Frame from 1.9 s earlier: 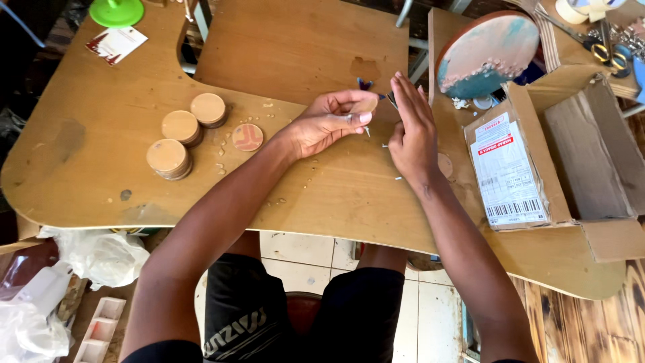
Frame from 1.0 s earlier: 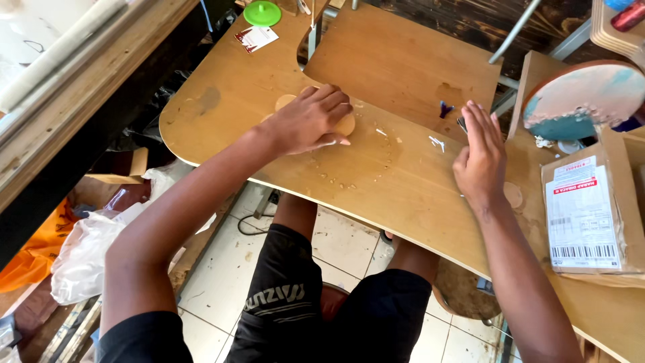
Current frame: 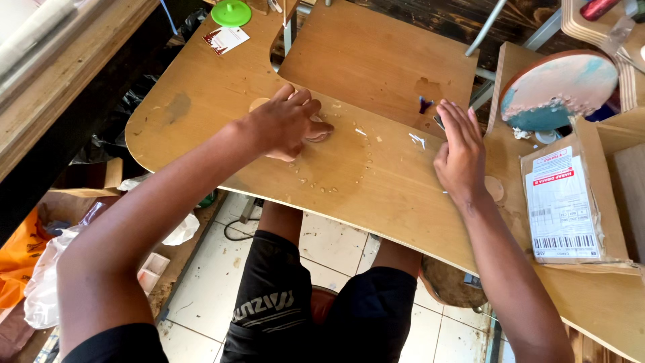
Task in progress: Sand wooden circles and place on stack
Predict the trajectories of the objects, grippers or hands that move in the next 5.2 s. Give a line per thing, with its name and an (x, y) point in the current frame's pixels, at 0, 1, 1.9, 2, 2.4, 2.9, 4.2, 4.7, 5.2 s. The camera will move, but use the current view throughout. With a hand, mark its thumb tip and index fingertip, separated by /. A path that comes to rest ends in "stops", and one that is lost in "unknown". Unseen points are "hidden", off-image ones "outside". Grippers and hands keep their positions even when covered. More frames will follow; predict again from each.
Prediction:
plain wooden circle: (492, 189) (492, 189) (492, 189) (492, 189) (492, 189) hidden (457, 139) (420, 142) (415, 135)
small dark piece of sandpaper: (439, 121) (439, 120) (437, 121) (436, 122) (421, 128) (415, 126) hidden (450, 114) (444, 118)
left hand: (299, 145)/(322, 133) (299, 134)/(316, 135) (307, 140)/(324, 132) (306, 141)/(323, 131) (353, 138)/(373, 129) (483, 194)/(494, 180) (448, 154)/(483, 129) (414, 152)/(415, 142) (415, 143)/(412, 132)
right hand: (454, 142)/(439, 106) (453, 143)/(438, 107) (450, 144)/(438, 108) (448, 144)/(437, 108) (434, 149)/(422, 112) (416, 139)/(414, 116) (431, 144)/(439, 108) (459, 132)/(447, 97) (452, 128)/(441, 99)

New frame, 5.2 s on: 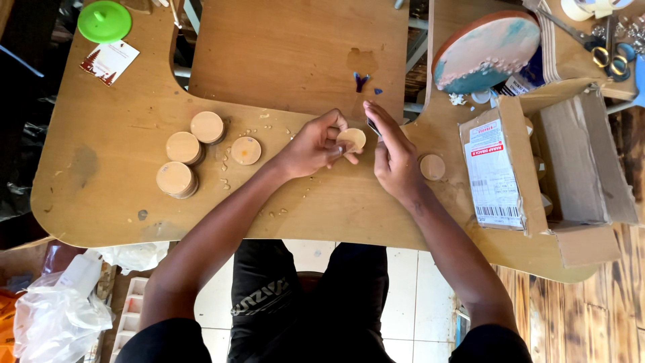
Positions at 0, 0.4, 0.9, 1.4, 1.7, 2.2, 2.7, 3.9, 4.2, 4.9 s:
small dark piece of sandpaper: (373, 126) (359, 130) (345, 135) (339, 138) (356, 124) (345, 131) (343, 131) (354, 129) (358, 120) (346, 125)
right hand: (384, 133)/(366, 109) (373, 139)/(354, 113) (368, 150)/(348, 115) (360, 151)/(342, 118) (370, 148)/(360, 110) (364, 150)/(350, 114) (363, 147)/(347, 112) (372, 141)/(354, 111) (368, 137)/(360, 103) (360, 136)/(346, 109)

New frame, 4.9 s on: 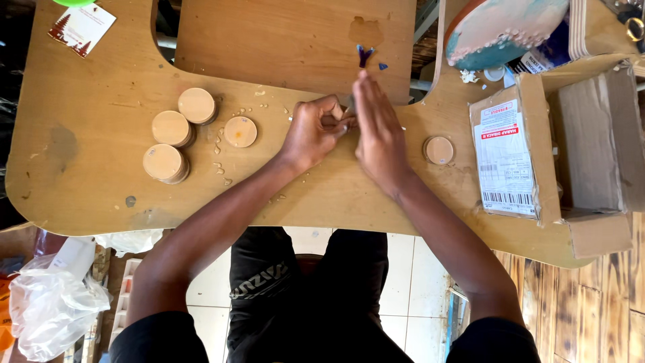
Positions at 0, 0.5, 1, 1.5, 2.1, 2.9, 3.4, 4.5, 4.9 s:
small dark piece of sandpaper: (352, 105) (361, 97) (366, 102) (354, 111) (356, 105) (360, 102) (378, 95) (370, 102) (363, 101)
left hand: (346, 124)/(341, 123) (349, 124)/(342, 123) (347, 111)/(347, 95) (351, 118)/(343, 101) (349, 115)/(346, 108) (343, 114)/(342, 108) (353, 113)/(345, 110) (358, 113)/(349, 102) (358, 115)/(341, 120)
right hand: (367, 117)/(353, 87) (374, 116)/(363, 81) (377, 112)/(364, 84) (365, 114)/(351, 89) (372, 114)/(353, 85) (371, 116)/(356, 84) (383, 113)/(385, 73) (383, 119)/(368, 80) (375, 114)/(363, 80)

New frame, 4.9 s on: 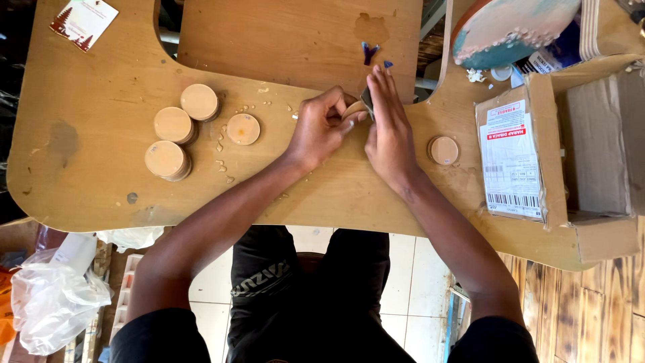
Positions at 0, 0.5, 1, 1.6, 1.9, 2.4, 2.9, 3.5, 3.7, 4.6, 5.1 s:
small dark piece of sandpaper: (368, 100) (352, 111) (345, 124) (358, 101) (349, 119) (376, 93) (364, 98) (361, 103) (345, 120) (364, 98) (353, 110)
left hand: (362, 114)/(345, 119) (353, 119)/(342, 121) (350, 118)/(344, 121) (358, 117)/(347, 120) (351, 121)/(340, 123) (363, 115)/(354, 90) (359, 121)/(350, 119) (361, 121)/(349, 119) (352, 120)/(343, 118) (359, 113)/(350, 114) (355, 114)/(347, 116)
right hand: (379, 113)/(368, 78) (373, 116)/(355, 84) (361, 118)/(342, 96) (374, 110)/(360, 76) (367, 117)/(348, 89) (385, 115)/(379, 73) (378, 117)/(364, 79) (375, 115)/(363, 81) (366, 118)/(346, 93) (376, 117)/(371, 77) (371, 118)/(357, 84)

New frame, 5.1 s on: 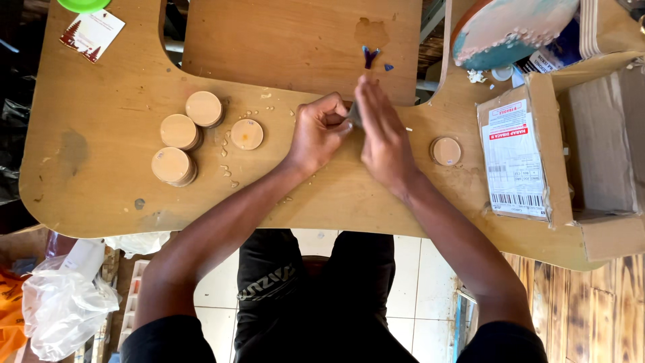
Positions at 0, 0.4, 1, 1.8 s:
small dark piece of sandpaper: (355, 114) (359, 109) (383, 93) (358, 109)
left hand: (357, 118)/(349, 120) (359, 120)/(349, 122) (359, 109)/(358, 91) (356, 114)/(351, 113)
right hand: (373, 121)/(358, 88) (375, 121)/(362, 84) (391, 117)/(387, 74) (378, 115)/(363, 83)

